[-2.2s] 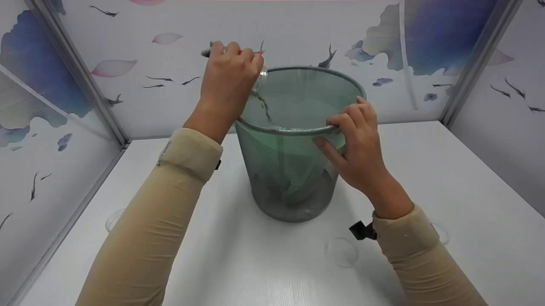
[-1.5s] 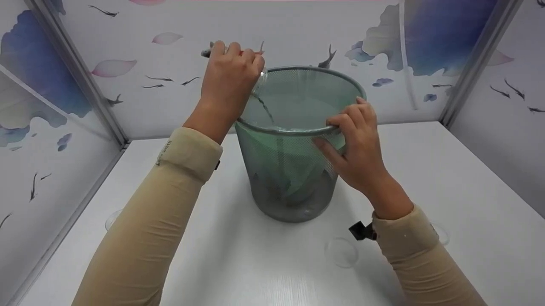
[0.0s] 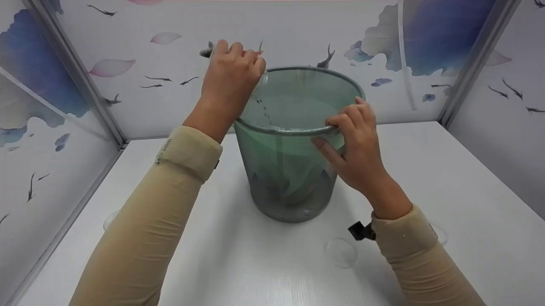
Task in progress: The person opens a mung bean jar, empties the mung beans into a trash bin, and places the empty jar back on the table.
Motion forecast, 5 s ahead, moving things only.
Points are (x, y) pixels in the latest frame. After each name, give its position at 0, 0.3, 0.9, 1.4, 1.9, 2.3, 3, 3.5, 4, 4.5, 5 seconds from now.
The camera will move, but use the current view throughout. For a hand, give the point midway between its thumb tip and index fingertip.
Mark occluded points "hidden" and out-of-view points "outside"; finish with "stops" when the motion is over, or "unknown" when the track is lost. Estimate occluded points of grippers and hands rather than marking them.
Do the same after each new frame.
left hand: (247, 75) (248, 75) (249, 74) (250, 75) (250, 75) (251, 75) (254, 76) (255, 82) (257, 83) (260, 80) (260, 65)

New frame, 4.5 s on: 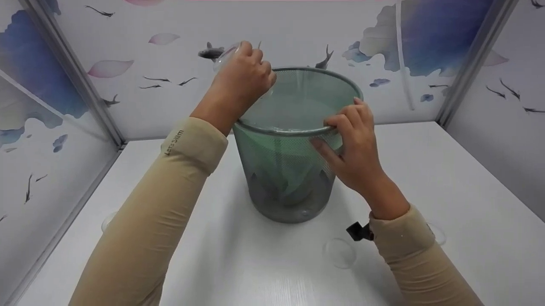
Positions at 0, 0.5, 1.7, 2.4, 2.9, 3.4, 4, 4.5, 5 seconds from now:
clear plastic mung bean jar: (244, 72) (244, 67) (194, 90) (217, 178) (252, 220) (258, 232) (265, 241) stops
left hand: (258, 81) (258, 66) (212, 81) (237, 168) (270, 207) (275, 219) (283, 238) (278, 235) (231, 182)

